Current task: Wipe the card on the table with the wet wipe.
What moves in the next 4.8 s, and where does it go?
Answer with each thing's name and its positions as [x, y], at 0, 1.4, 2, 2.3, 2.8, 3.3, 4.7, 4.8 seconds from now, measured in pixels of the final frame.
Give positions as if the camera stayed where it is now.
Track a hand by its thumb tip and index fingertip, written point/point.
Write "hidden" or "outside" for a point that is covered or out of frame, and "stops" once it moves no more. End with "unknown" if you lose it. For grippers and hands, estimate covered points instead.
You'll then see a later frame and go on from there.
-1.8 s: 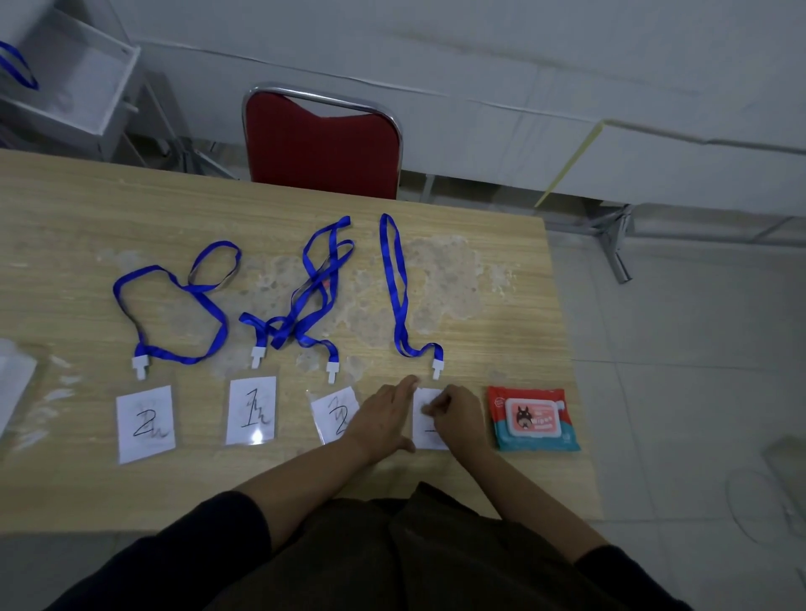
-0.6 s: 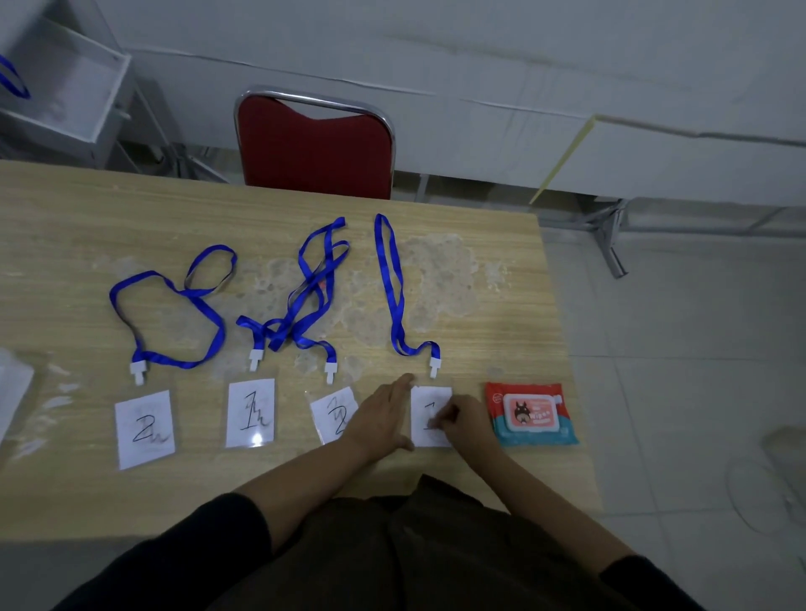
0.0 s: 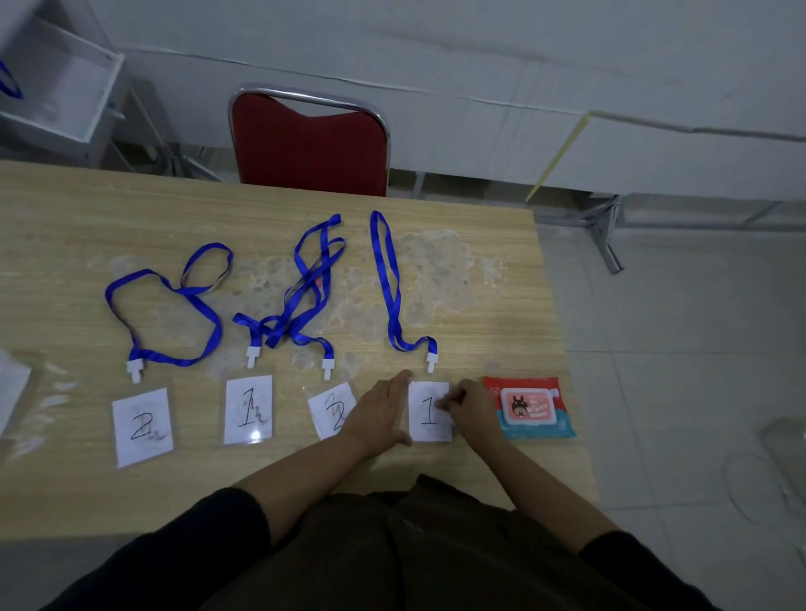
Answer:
left hand: [414, 439]/[406, 367] [415, 439]/[407, 369] [415, 439]/[406, 368] [414, 438]/[406, 368] [415, 439]/[407, 368] [415, 438]/[407, 368] [416, 384]/[405, 378] [413, 377]/[413, 386]
right hand: [442, 402]/[444, 403] [427, 402]/[421, 405] [431, 434]/[434, 432] [426, 430]/[429, 428] [444, 394]/[437, 398] [438, 395]/[443, 395] [443, 400]/[436, 410] [449, 395]/[439, 404]

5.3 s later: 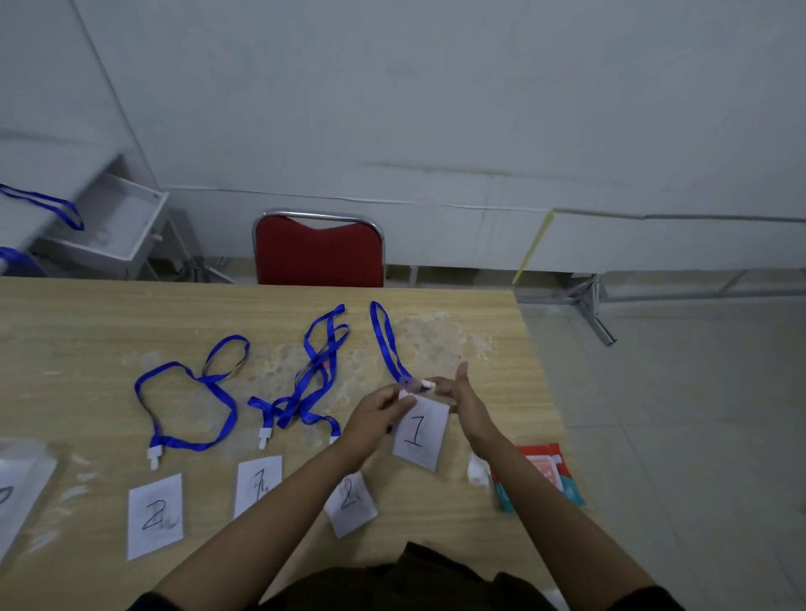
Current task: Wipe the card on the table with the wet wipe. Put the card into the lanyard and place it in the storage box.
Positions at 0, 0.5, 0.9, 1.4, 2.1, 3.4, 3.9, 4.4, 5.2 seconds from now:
badge card marked 1 with blue lanyard: [421, 431] [397, 342] [391, 321] [401, 396] [420, 393] [395, 336] [391, 360] [412, 390] [414, 425]
left hand: [412, 397]/[411, 410] [371, 320]/[380, 323] [366, 294]/[376, 298] [409, 353]/[419, 365] [423, 352]/[428, 363] [374, 312]/[385, 311] [390, 332]/[399, 339] [422, 355]/[430, 362] [409, 387]/[412, 399]
right hand: [462, 363]/[415, 380] [425, 409]/[415, 430] [420, 459]/[400, 459] [469, 377]/[449, 378] [467, 333]/[437, 332] [424, 406]/[406, 394] [450, 412]/[444, 407] [449, 361]/[441, 362] [438, 394]/[425, 380]

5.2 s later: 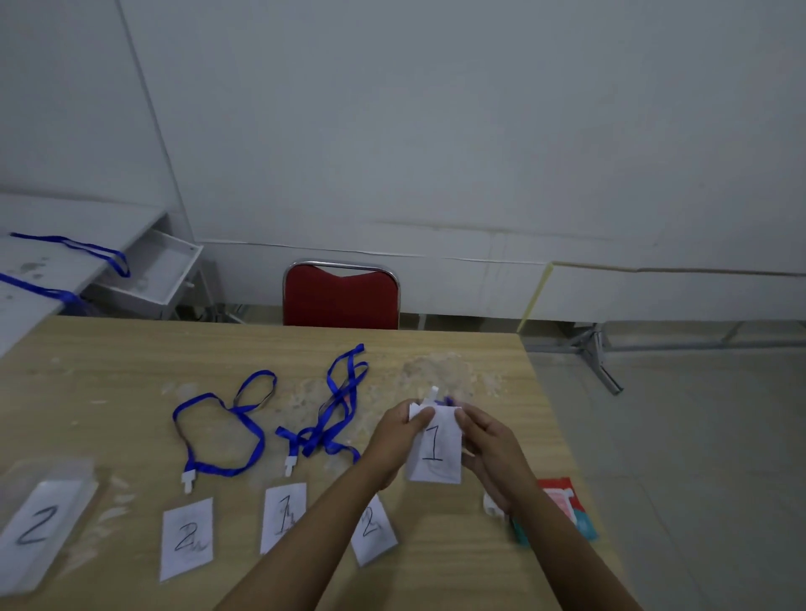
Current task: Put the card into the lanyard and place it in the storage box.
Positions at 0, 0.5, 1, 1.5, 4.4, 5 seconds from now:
badge card marked 1 with blue lanyard: [436, 443] [383, 594] outside outside outside outside
left hand: [431, 408]/[433, 421] [373, 551]/[387, 551] outside outside outside outside
right hand: [458, 414]/[445, 402] [403, 542]/[386, 544] outside outside outside outside

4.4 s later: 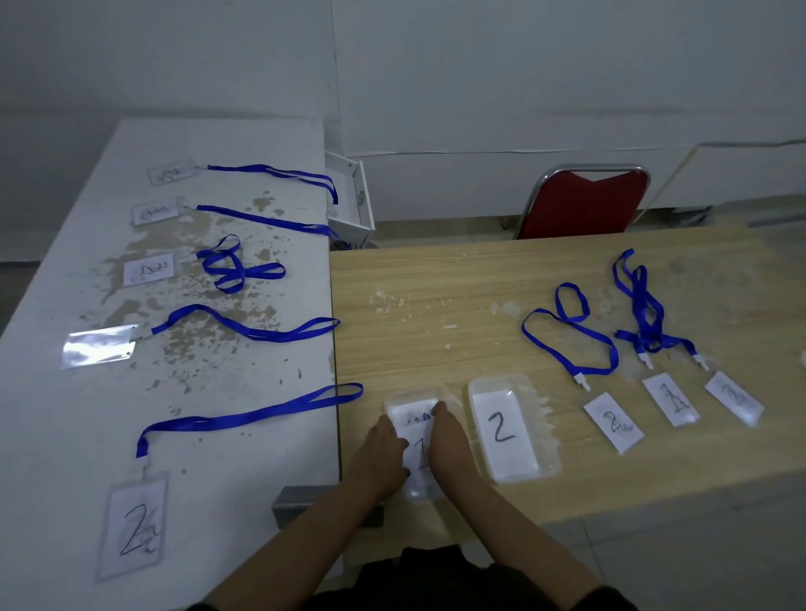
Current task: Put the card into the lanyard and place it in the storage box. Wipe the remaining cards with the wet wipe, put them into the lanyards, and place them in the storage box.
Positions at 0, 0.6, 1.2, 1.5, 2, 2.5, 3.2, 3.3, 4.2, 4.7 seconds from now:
badge card marked 1 with blue lanyard: [417, 441] [421, 444] [434, 446] stops
white wet wipe: [802, 359] [802, 359] [802, 359] [802, 359] [802, 359] [802, 359] [795, 362] [786, 367] [767, 391] [710, 373]
badge card marked 2 with blue lanyard: [734, 397] [734, 397] [734, 397] [734, 397] [734, 397] [734, 397] [735, 386] [748, 387] [770, 380] [770, 380]
left hand: [417, 458]/[414, 426] [414, 456]/[412, 432] [469, 402]/[475, 394] [565, 403]/[569, 394] [718, 433]/[715, 421] [769, 425]/[751, 389] [738, 386]/[721, 371] [748, 373]/[742, 370] [785, 392]/[770, 391] [720, 360]/[714, 377]
right hand: [426, 417]/[421, 430] [438, 423]/[436, 418] [518, 410]/[513, 419] [614, 417]/[606, 424] [801, 462]/[788, 469] outside outside outside [801, 387]/[787, 390] [768, 368]/[755, 370]

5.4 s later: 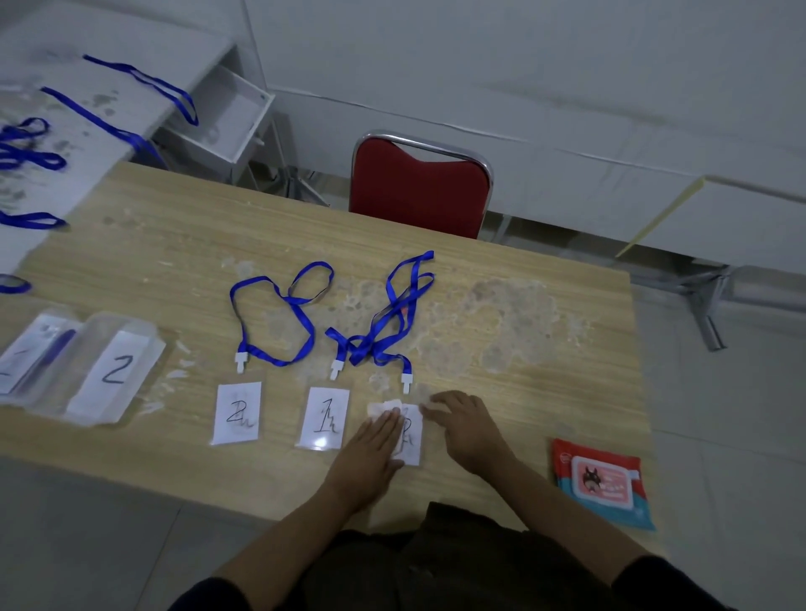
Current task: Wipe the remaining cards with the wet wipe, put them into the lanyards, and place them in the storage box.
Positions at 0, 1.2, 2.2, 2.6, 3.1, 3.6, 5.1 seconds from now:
white wet wipe: [384, 413] [387, 400] [396, 421] [406, 461] [390, 424] [397, 411] [386, 419]
left hand: [403, 454]/[402, 411] [419, 449]/[405, 394] [417, 487]/[412, 424] [416, 506]/[419, 445] [415, 475]/[408, 422] [423, 467]/[415, 410] [412, 476]/[407, 420]
right hand: [450, 427]/[422, 404] [458, 420]/[424, 403] [435, 476]/[427, 403] stops

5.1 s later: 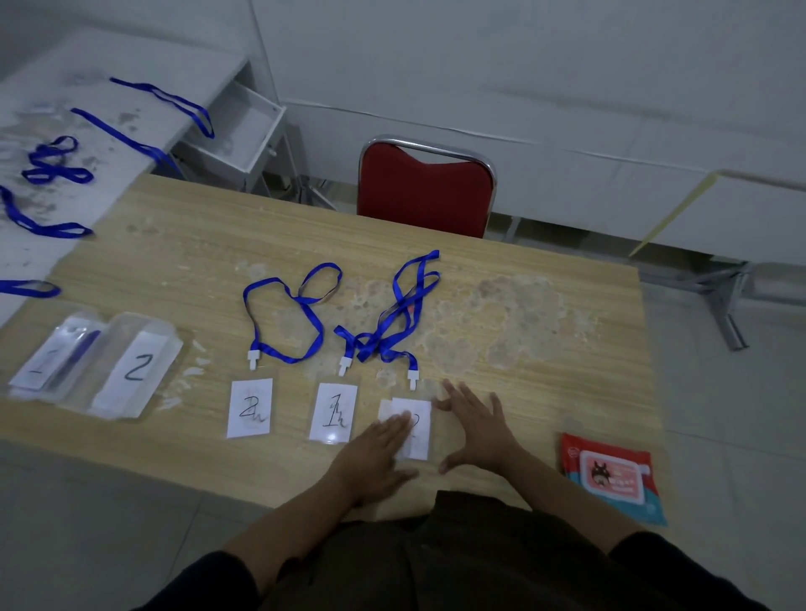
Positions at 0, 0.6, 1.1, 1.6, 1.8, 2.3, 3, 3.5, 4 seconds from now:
white wet wipe: [393, 413] [403, 451] [399, 409] [420, 447] [404, 406] [387, 406] [400, 405] [423, 441] [386, 410]
left hand: [418, 469]/[414, 415] [413, 495]/[417, 439] [425, 463]/[418, 409] [427, 492]/[432, 442] [427, 447]/[419, 403] [413, 454]/[405, 407] [422, 452]/[416, 404] [428, 484]/[433, 433] [412, 463]/[405, 413]

